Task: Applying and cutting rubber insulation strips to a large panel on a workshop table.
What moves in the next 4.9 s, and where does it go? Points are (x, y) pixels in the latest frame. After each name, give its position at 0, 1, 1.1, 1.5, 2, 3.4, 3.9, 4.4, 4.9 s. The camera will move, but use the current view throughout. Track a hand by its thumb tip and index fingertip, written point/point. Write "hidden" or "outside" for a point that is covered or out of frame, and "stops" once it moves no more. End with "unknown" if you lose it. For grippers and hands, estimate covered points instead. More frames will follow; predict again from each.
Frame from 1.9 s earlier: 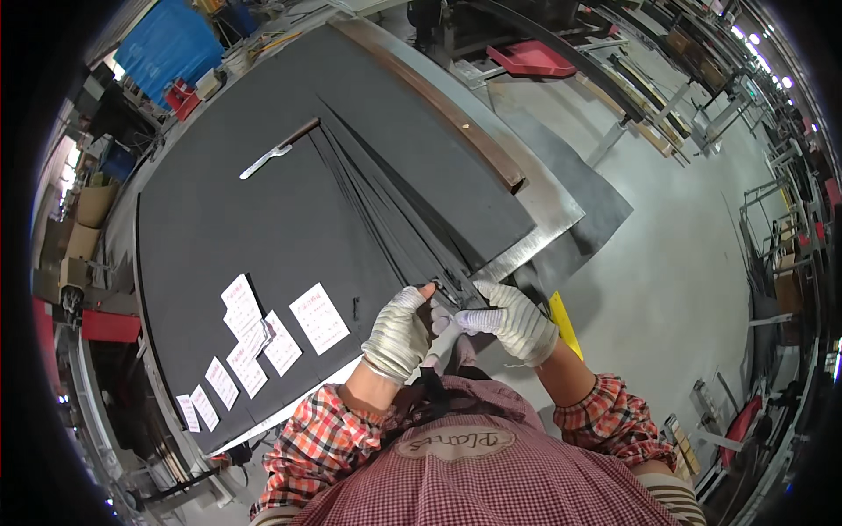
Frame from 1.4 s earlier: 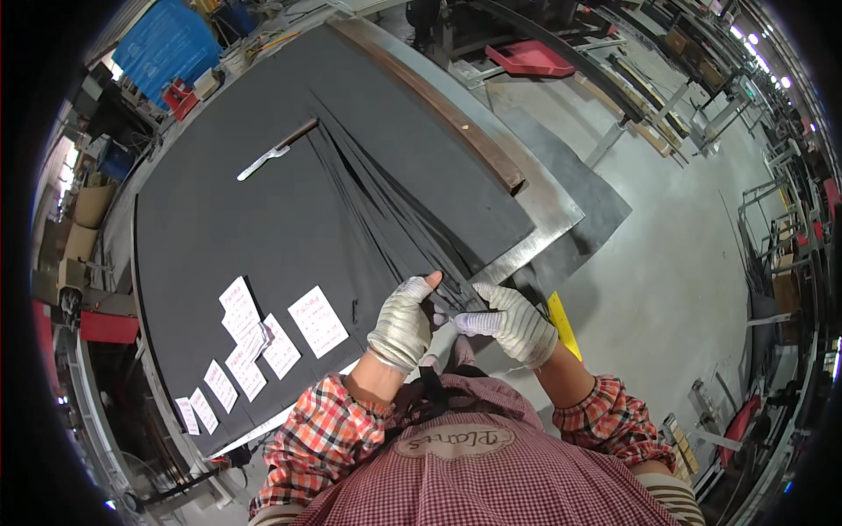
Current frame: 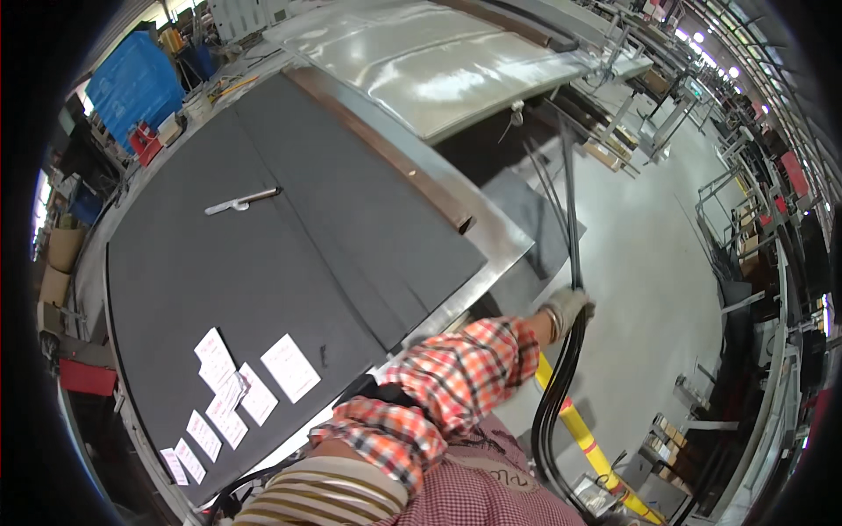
knife with wooden handle: (245, 201) (245, 201) (245, 201) (245, 201) (245, 201) (212, 286) (221, 284) (230, 282) (230, 282)
left hand: (587, 291)/(589, 296) (381, 371)/(363, 353) (385, 364)/(369, 347) (394, 374)/(357, 361) (392, 441)/(381, 425) outside outside outside outside
right hand: (592, 518)/(586, 522) (420, 322)/(402, 300) (403, 321)/(386, 300) (400, 324)/(386, 304) (324, 252)/(314, 223) (218, 285)/(224, 276) (156, 473)/(153, 463) outside outside/(290, 522)

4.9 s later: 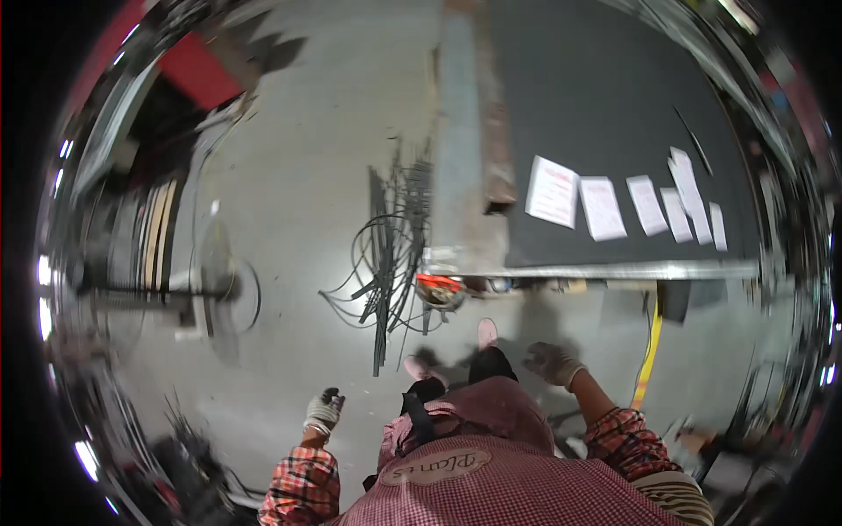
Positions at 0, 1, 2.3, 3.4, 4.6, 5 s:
bundle of long black rubber strips: hidden hidden hidden (652, 309) (555, 525) outside
left hand: (343, 400)/(344, 393) (569, 360)/(567, 348) (627, 236)/(624, 229) (662, 275)/(665, 282) (703, 299)/(705, 292) (605, 307)/(602, 300)
right hand: (525, 364)/(531, 352) (589, 447)/(593, 439) (602, 413)/(603, 410) (686, 330)/(679, 327) outside outside

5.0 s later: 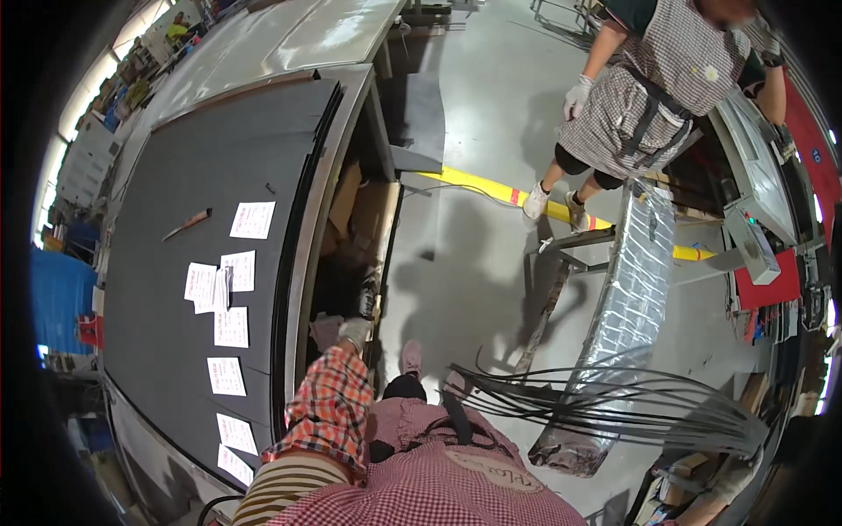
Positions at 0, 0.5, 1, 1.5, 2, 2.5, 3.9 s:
bundle of long black rubber strips: (631, 405) (482, 268) (503, 112) (313, 104) (204, 184) (211, 183) (208, 191)
left hand: (371, 330)/(365, 327) (510, 256)/(547, 270) (490, 79)/(496, 85) (153, 39)/(157, 43) (202, 179)/(211, 183) (291, 152)/(294, 157) (318, 144)/(296, 140)
right hand: (748, 449)/(758, 440) (554, 353)/(565, 342) (691, 422)/(689, 416) (543, 176)/(538, 168) (273, 155)/(272, 158) (316, 127)/(313, 129) (297, 135)/(275, 126)

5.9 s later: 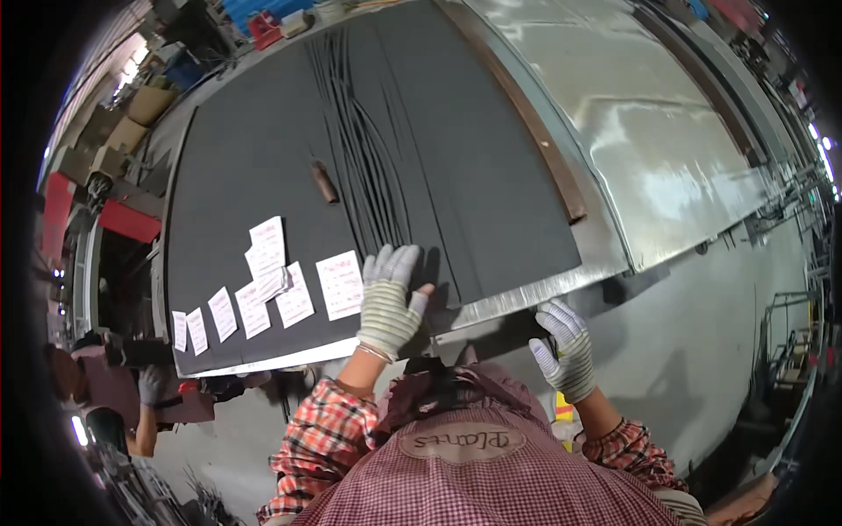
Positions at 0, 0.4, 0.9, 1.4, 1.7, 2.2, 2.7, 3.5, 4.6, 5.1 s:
bundle of long black rubber strips: (364, 164) (364, 164) (364, 164) (364, 164) (364, 164) (364, 164) (364, 164) (364, 164) (384, 207) (382, 208)
left hand: (431, 292)/(421, 252) (410, 294)/(403, 264) (438, 282)/(450, 264) (442, 271)/(444, 262) (447, 271)/(445, 265) (447, 270)/(451, 259) (453, 268)/(453, 258) (424, 332)/(419, 322) (417, 342)/(417, 337) (417, 343)/(418, 344)
right hand: (532, 341)/(542, 313) (538, 359)/(543, 338) (489, 363)/(491, 339) (508, 368)/(510, 349) (508, 370)/(510, 350) (506, 369)/(508, 350) (505, 368)/(508, 348) (483, 368)/(481, 348) (430, 338)/(434, 341) (422, 331)/(425, 332)

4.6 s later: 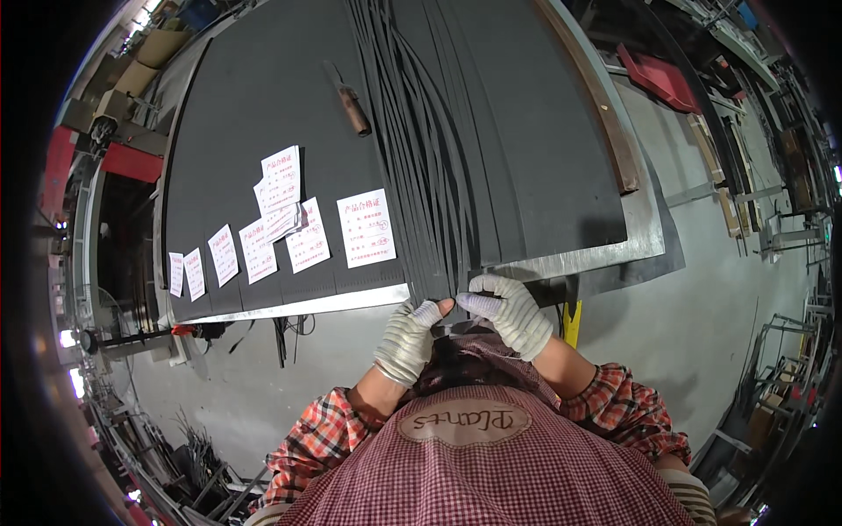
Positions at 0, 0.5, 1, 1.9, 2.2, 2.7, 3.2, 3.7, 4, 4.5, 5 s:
bundle of long black rubber strips: (421, 145) (417, 146) (420, 146) (481, 118) (509, 115) (520, 158) (508, 100) (537, 230) (539, 125) (570, 343) (555, 510)
left hand: (451, 301)/(448, 295) (451, 303)/(449, 303) (452, 312)/(449, 313) (449, 305)/(455, 300) (430, 354)/(427, 358) (560, 215)/(565, 205) (504, 39)/(521, 49) (532, 261)/(544, 277) (538, 315)/(553, 321) (540, 405)/(552, 404) (538, 520)/(545, 515)
right hand: (465, 297)/(467, 301) (457, 289)/(458, 290) (456, 292)/(451, 286) (477, 321)/(478, 305) (498, 344)/(498, 327) (582, 398)/(580, 384) (531, 335)/(527, 326) (486, 335)/(495, 323) (493, 395)/(494, 380) (511, 470)/(509, 456) outside

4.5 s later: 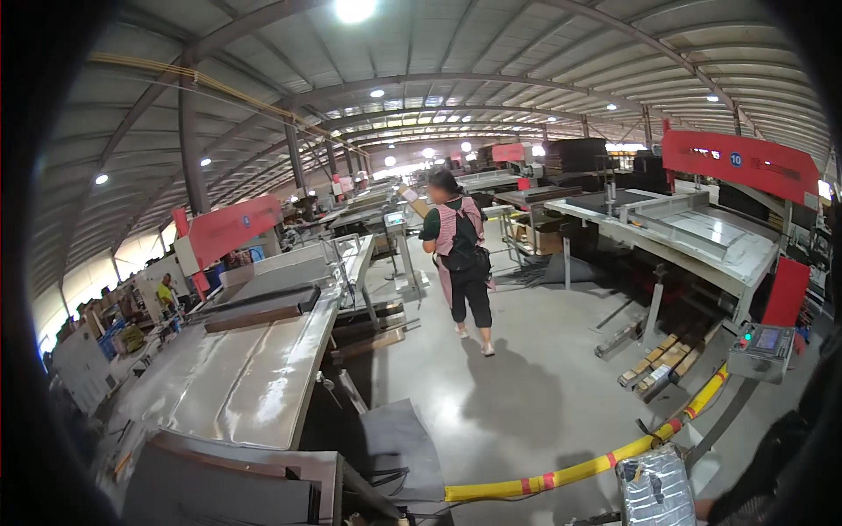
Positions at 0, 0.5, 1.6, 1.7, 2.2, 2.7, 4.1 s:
bundle of long black rubber strips: outside outside (692, 408) (696, 400) (677, 441) (621, 474) (631, 452)
left hand: outside (587, 500)/(587, 492) (664, 423)/(651, 419) (676, 408)/(658, 406) (662, 447)/(653, 445) (615, 472)/(606, 468) (629, 443)/(618, 442)
right hand: outside (643, 496)/(635, 500) (741, 374)/(740, 379) (742, 374)/(740, 379) (740, 382)/(738, 387) (721, 389)/(722, 392) (735, 387)/(733, 391)

